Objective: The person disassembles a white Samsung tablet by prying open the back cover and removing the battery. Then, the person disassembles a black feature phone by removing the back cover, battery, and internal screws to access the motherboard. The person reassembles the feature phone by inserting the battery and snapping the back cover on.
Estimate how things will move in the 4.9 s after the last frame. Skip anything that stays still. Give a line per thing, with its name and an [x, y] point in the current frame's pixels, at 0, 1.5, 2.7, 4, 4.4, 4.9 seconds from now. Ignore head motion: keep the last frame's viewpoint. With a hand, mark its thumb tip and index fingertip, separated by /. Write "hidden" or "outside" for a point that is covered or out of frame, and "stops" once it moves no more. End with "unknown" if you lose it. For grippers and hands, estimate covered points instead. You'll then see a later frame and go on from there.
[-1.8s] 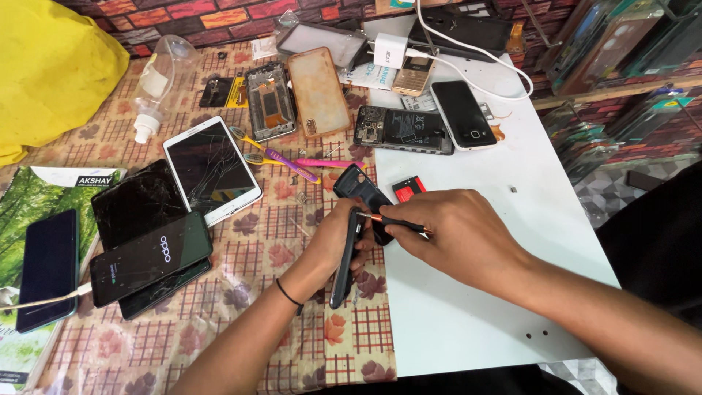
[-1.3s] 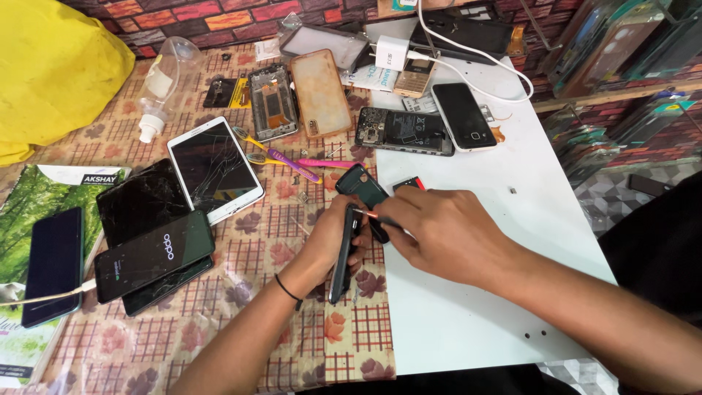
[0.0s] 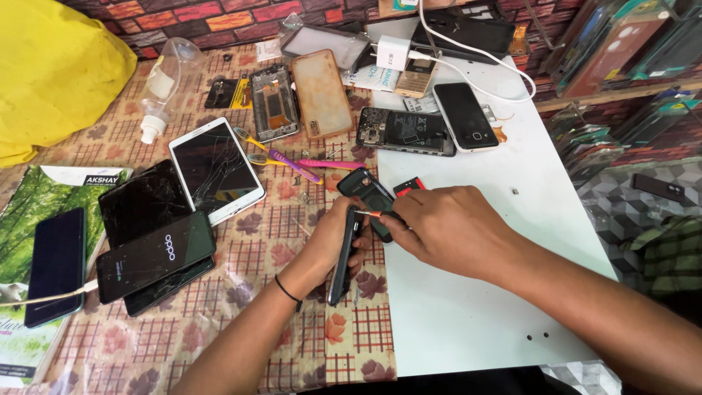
black feature phone: [343, 255] [343, 254] [328, 228] [384, 225] [384, 213] [385, 213]
orange and black screwdriver: [392, 218] [392, 218] [385, 196] [415, 176] [424, 176] [429, 175]
left hand: [352, 200]/[361, 228] [353, 199]/[358, 230] [312, 172]/[335, 191] [377, 203]/[405, 223] [358, 190]/[401, 219] [363, 193]/[401, 221]
right hand: [390, 225]/[410, 219] [389, 228]/[399, 214] [382, 203]/[386, 200] [403, 181]/[415, 167] [404, 181]/[423, 160] [406, 180]/[427, 164]

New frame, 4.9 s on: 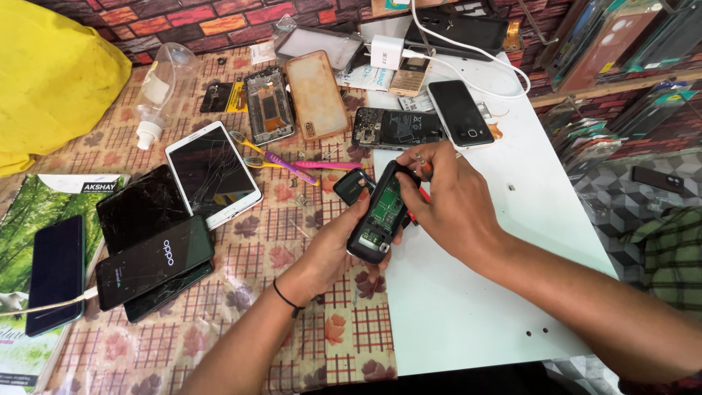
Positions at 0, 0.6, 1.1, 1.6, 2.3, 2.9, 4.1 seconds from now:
black feature phone: [381, 212] [384, 212] [386, 214] [373, 242] [367, 236] [361, 229] [329, 199]
orange and black screwdriver: [424, 173] [437, 176] [436, 180] [415, 238] [453, 167] [427, 176] [372, 250]
left hand: [359, 192]/[398, 219] [365, 204]/[400, 218] [364, 207]/[400, 222] [361, 209]/[402, 221] [338, 190]/[400, 217] [335, 188]/[388, 202] [307, 170]/[337, 171]
right hand: [402, 179]/[421, 162] [404, 181]/[432, 162] [405, 184]/[432, 167] [385, 218]/[414, 220] [433, 175]/[442, 172] [422, 185]/[420, 172] [366, 260]/[359, 247]

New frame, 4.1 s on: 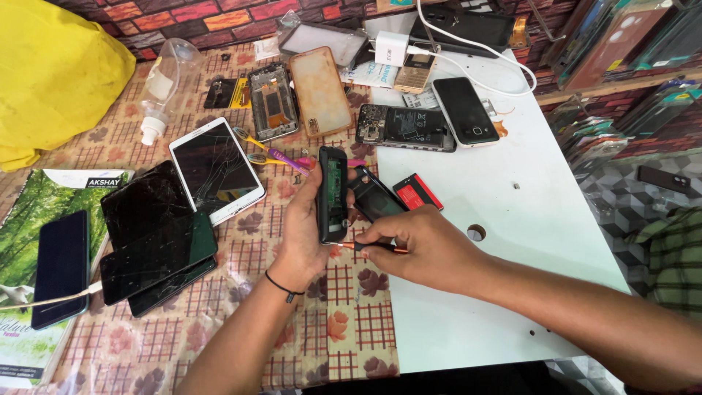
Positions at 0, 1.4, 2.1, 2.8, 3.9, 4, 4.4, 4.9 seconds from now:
black feature phone: [332, 195] [333, 221] stops
orange and black screwdriver: [375, 247] [377, 259] [367, 261] [368, 256] [366, 258] stops
left hand: [311, 166]/[341, 167] [324, 173]/[333, 190] [327, 178]/[341, 173] [304, 175]/[339, 181] [317, 178]/[344, 183] [316, 178]/[343, 180] [316, 178]/[343, 183] [316, 175]/[343, 189]
right hand: [370, 257]/[363, 244] [369, 262]/[380, 266] [365, 274]/[374, 262] [369, 270]/[391, 259] [369, 270]/[387, 260] [367, 271]/[384, 261] [373, 275]/[375, 260] [376, 272]/[378, 259]

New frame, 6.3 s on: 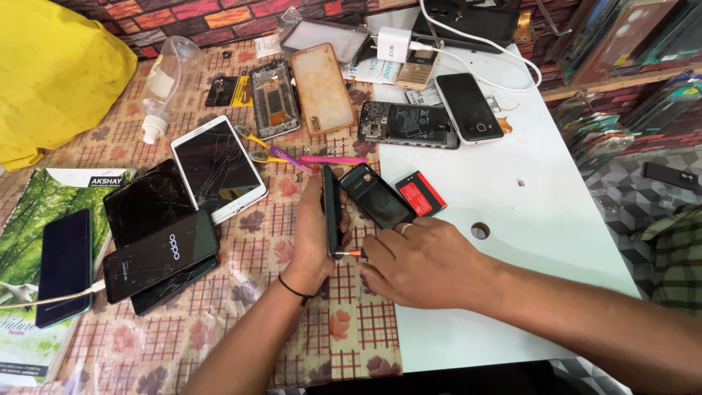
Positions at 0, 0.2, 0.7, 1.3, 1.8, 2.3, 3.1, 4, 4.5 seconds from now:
black feature phone: [330, 211] [330, 210] [330, 210] [329, 210] [329, 210] [331, 214] [326, 211] [345, 203] [347, 203]
left hand: [314, 171]/[342, 178] [312, 170]/[340, 175] [312, 174]/[340, 174] [312, 174]/[339, 174] [311, 172]/[338, 173] [320, 171]/[338, 176] [312, 165]/[337, 170] [309, 180]/[357, 183] [314, 181]/[356, 186]
right hand: [368, 268]/[383, 253] [373, 263]/[378, 255] [371, 265]/[384, 253] [379, 264]/[384, 257] [380, 264]/[381, 255] [379, 262]/[379, 249] [386, 255]/[378, 248] [368, 265]/[366, 240] [368, 274]/[368, 245]

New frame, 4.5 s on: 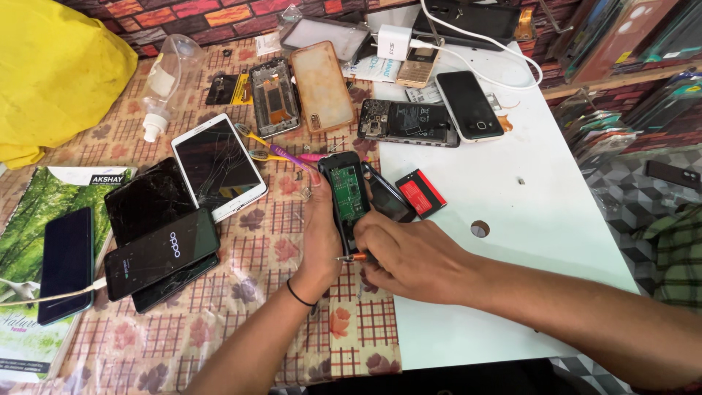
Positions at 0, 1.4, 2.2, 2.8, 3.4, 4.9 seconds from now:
black feature phone: [348, 202] [363, 212] [361, 206] [383, 201] [341, 187] [328, 180]
orange and black screwdriver: [369, 257] [374, 266] [374, 276] [452, 186] [399, 252] hidden
left hand: [316, 180]/[357, 186] [335, 189]/[377, 192] [322, 183]/[383, 164] [333, 182]/[381, 170] [304, 167]/[357, 161] [295, 170]/[339, 156]
right hand: [369, 273]/[369, 244] [378, 254]/[382, 246] [375, 253]/[384, 247] [402, 196]/[436, 192] [383, 231]/[399, 235] [402, 197]/[397, 178]

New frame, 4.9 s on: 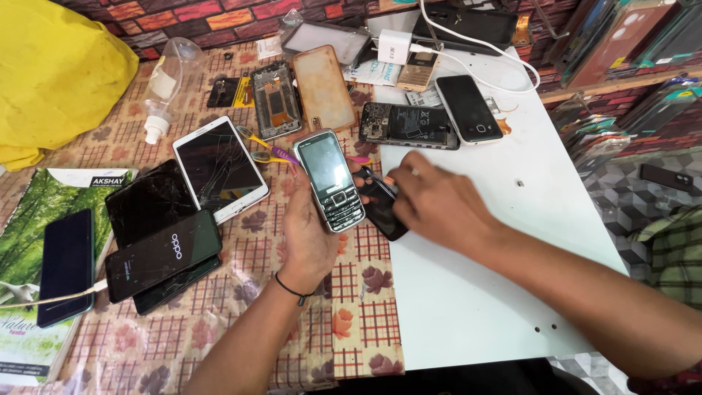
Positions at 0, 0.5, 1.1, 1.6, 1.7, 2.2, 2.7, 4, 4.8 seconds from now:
black feature phone: [329, 182] [336, 186] [338, 180] [349, 178] [351, 178] [348, 180] [349, 180] [354, 185] [349, 179]
orange and black screwdriver: hidden [424, 166] [434, 180] stops
left hand: [297, 172]/[340, 157] [302, 172]/[352, 161] [310, 173]/[346, 158] [363, 189]/[344, 151] [367, 195]/[344, 154] [375, 199]/[339, 163] [377, 199]/[345, 163] [387, 211]/[352, 170] [377, 201]/[343, 162]
right hand: [402, 198]/[397, 179] [425, 169]/[425, 163] [367, 234]/[366, 172] [385, 220]/[373, 181] [386, 212]/[375, 182] [393, 213]/[381, 166] [393, 212]/[386, 163] [394, 225]/[382, 186] [394, 216]/[379, 176]

